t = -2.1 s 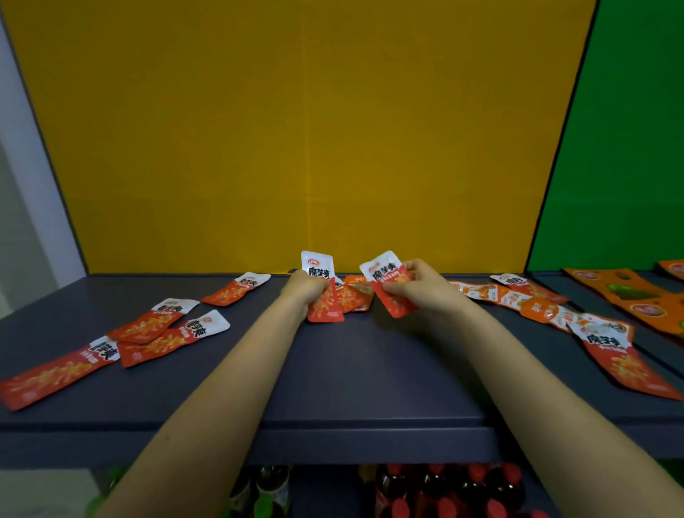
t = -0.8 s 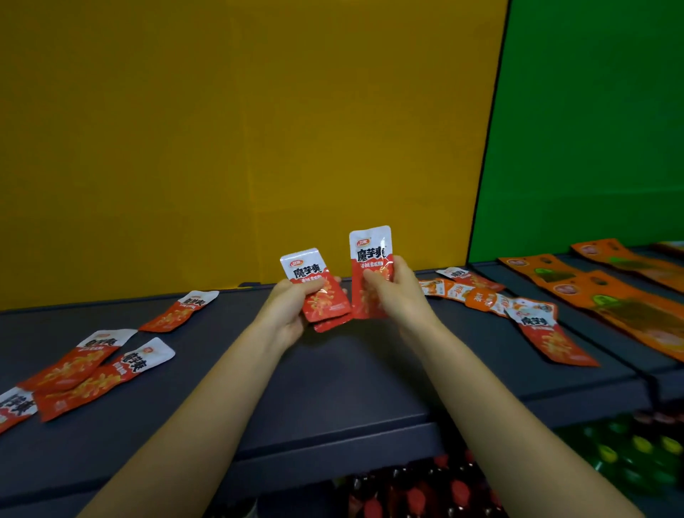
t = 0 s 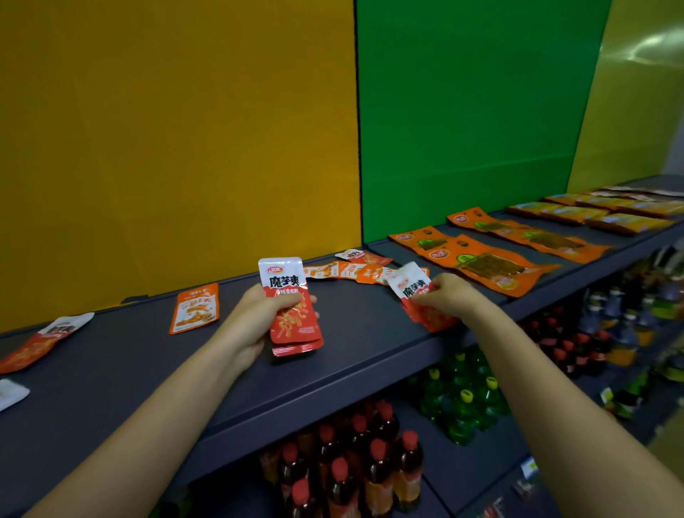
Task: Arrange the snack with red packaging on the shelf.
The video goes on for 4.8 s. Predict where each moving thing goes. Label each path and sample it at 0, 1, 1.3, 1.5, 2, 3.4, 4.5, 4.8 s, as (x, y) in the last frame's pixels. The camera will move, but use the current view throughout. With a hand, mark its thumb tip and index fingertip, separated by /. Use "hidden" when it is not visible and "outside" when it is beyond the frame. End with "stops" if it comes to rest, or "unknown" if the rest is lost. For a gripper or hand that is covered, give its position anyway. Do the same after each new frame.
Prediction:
red konjac snack packet: (289, 301) outside outside outside outside outside outside outside
red konjac snack packet: (417, 293) outside outside outside outside outside (654, 180) (653, 180)
red konjac snack packet: (296, 342) outside outside outside outside outside outside outside
red konjac snack packet: (433, 317) outside outside outside outside outside outside outside
left hand: (302, 292)/(305, 281) outside outside outside outside outside outside outside
right hand: (409, 292)/(426, 293) outside outside outside outside outside (653, 175)/(648, 174) (651, 175)/(648, 174)

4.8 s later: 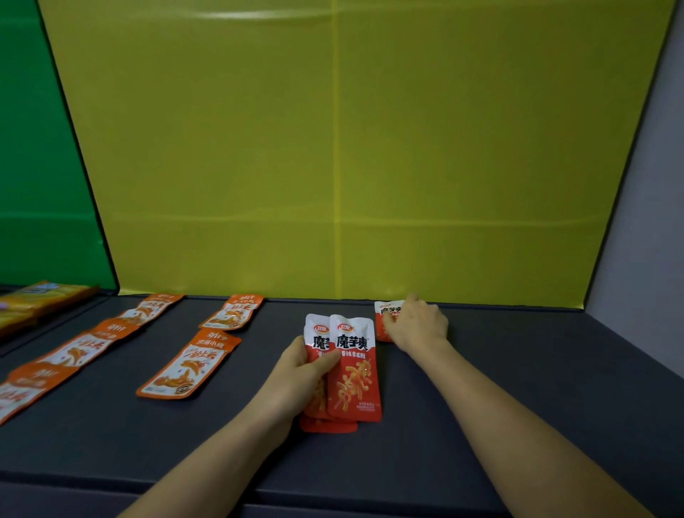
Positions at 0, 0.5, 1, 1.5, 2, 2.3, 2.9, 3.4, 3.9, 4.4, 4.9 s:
red konjac snack packet: (317, 366) (314, 366) (327, 365) (325, 368) (397, 400) (421, 451) (424, 457) (431, 453) stops
red konjac snack packet: (325, 422) (326, 421) (331, 416) (330, 416) (359, 409) (308, 378) (352, 361) (476, 322) (474, 323) (466, 324) (466, 324)
red konjac snack packet: (354, 368) (354, 364) (405, 376) (403, 375) (404, 369) stops
left hand: (341, 347)/(340, 338) (340, 346)/(345, 337) (334, 345)/(340, 344) (325, 348)/(336, 347) (397, 372)/(397, 360) (308, 344)/(319, 351) (337, 337)/(344, 340) (462, 308)/(452, 305) (467, 311)/(444, 315) (419, 287)/(406, 294) outside
right hand: (390, 306)/(411, 301) (368, 305)/(381, 337) (403, 354)/(430, 380) (403, 355)/(431, 371) (399, 358)/(425, 399) (423, 406)/(455, 450) (432, 406)/(475, 446) (585, 407)/(614, 428) (587, 381)/(604, 399) (561, 370)/(565, 382) (195, 500)/(208, 494)

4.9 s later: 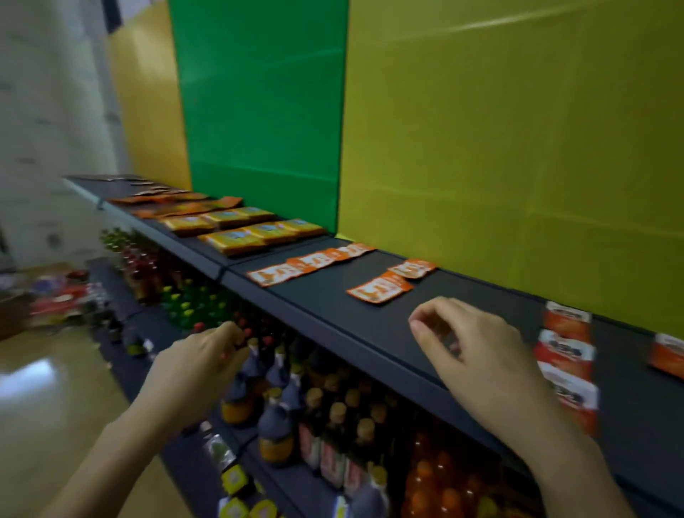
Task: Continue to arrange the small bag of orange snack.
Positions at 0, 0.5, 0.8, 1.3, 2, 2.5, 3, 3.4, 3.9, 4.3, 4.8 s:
small orange snack bag: hidden hidden hidden (142, 181) (142, 181) (142, 181) (142, 181) (142, 181) (146, 182) (147, 182) (160, 187)
left hand: (251, 344)/(244, 336) outside outside outside outside outside (65, 166)/(71, 169) (130, 173)/(135, 173) (146, 180)/(145, 178) (146, 181)/(149, 182) (157, 183)/(163, 190)
right hand: (409, 315)/(410, 323) (79, 367)/(82, 364) (76, 354)/(77, 352) (55, 277)/(54, 275) (23, 239)/(24, 238) (37, 213)/(40, 214) (89, 171)/(93, 171) (141, 186)/(155, 187) (136, 188)/(154, 186) (145, 186)/(163, 186) (147, 186)/(164, 186)

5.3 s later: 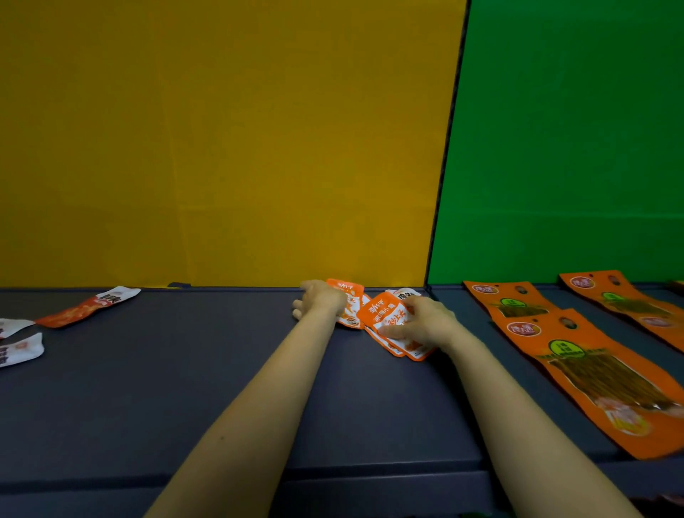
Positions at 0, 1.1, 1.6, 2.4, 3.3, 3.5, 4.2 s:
small orange snack bag: (345, 300) (362, 299) (349, 254) outside outside outside outside
small orange snack bag: (393, 324) (426, 312) (507, 285) hidden hidden hidden hidden
small orange snack bag: (385, 340) (400, 320) (459, 270) hidden hidden hidden hidden
small orange snack bag: (352, 315) (373, 311) (378, 271) hidden hidden hidden hidden
left hand: (340, 301)/(304, 292) (369, 302)/(349, 298) (364, 259)/(366, 252) outside outside outside outside
right hand: (376, 324)/(398, 299) (406, 305)/(418, 309) (483, 269)/(483, 268) unknown

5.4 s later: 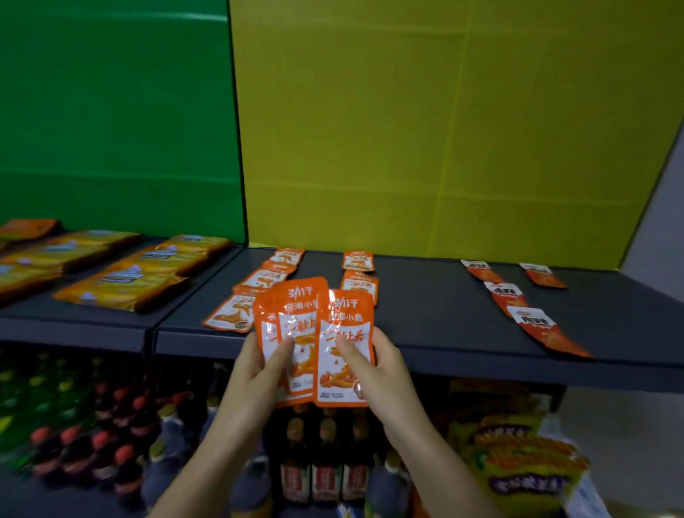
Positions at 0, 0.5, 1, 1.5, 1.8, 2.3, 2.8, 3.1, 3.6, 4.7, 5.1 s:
small orange snack bag: (269, 342) (218, 305) (243, 300) (300, 277) (358, 251) (343, 235) (354, 245) (378, 249) (435, 284) (444, 285) (444, 285)
small orange snack bag: (345, 348) (358, 310) (355, 316) stops
small orange snack bag: (300, 336) (256, 294) (276, 289) (331, 273) (389, 248) (420, 267) stops
small orange snack bag: hidden (231, 349) (279, 297) (317, 257) (335, 237) (331, 219) (344, 225) (363, 230) (374, 246) (454, 296) (464, 313)
left hand: (292, 336)/(294, 321) (239, 293)/(242, 288) (261, 289)/(265, 286) (317, 270)/(317, 265) (359, 243)/(366, 247) (336, 232)/(342, 235) (349, 241)/(354, 245) (370, 245)/(376, 248) (367, 245)/(374, 249) (439, 293)/(429, 294) (451, 301)/(430, 299)
right hand: (335, 336)/(334, 330) (366, 296)/(368, 313) (366, 297)/(383, 311) (349, 257)/(348, 283) (394, 238)/(394, 248) (424, 260)/(440, 266) (430, 258)/(442, 264) (418, 218)/(411, 246) (445, 274)/(443, 286) (481, 251)/(473, 250) (547, 272)/(543, 272)

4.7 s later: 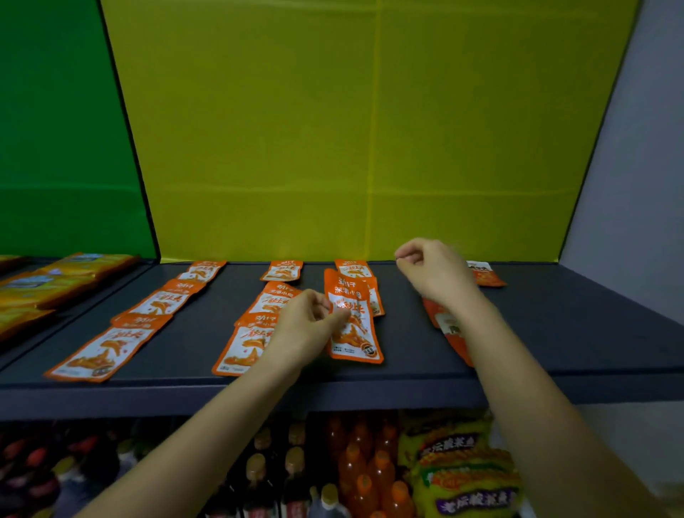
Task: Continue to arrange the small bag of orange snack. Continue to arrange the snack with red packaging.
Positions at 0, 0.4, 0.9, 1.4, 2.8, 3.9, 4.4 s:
small orange snack bag: (353, 317) (374, 333) (377, 338) (379, 344) hidden hidden hidden
left hand: (349, 309)/(336, 312) (369, 316)/(348, 314) (368, 321)/(343, 314) (78, 399)/(66, 402) unknown
right hand: (399, 256)/(393, 255) (464, 278)/(459, 278) (466, 282)/(459, 281) (242, 322)/(232, 313) outside outside outside

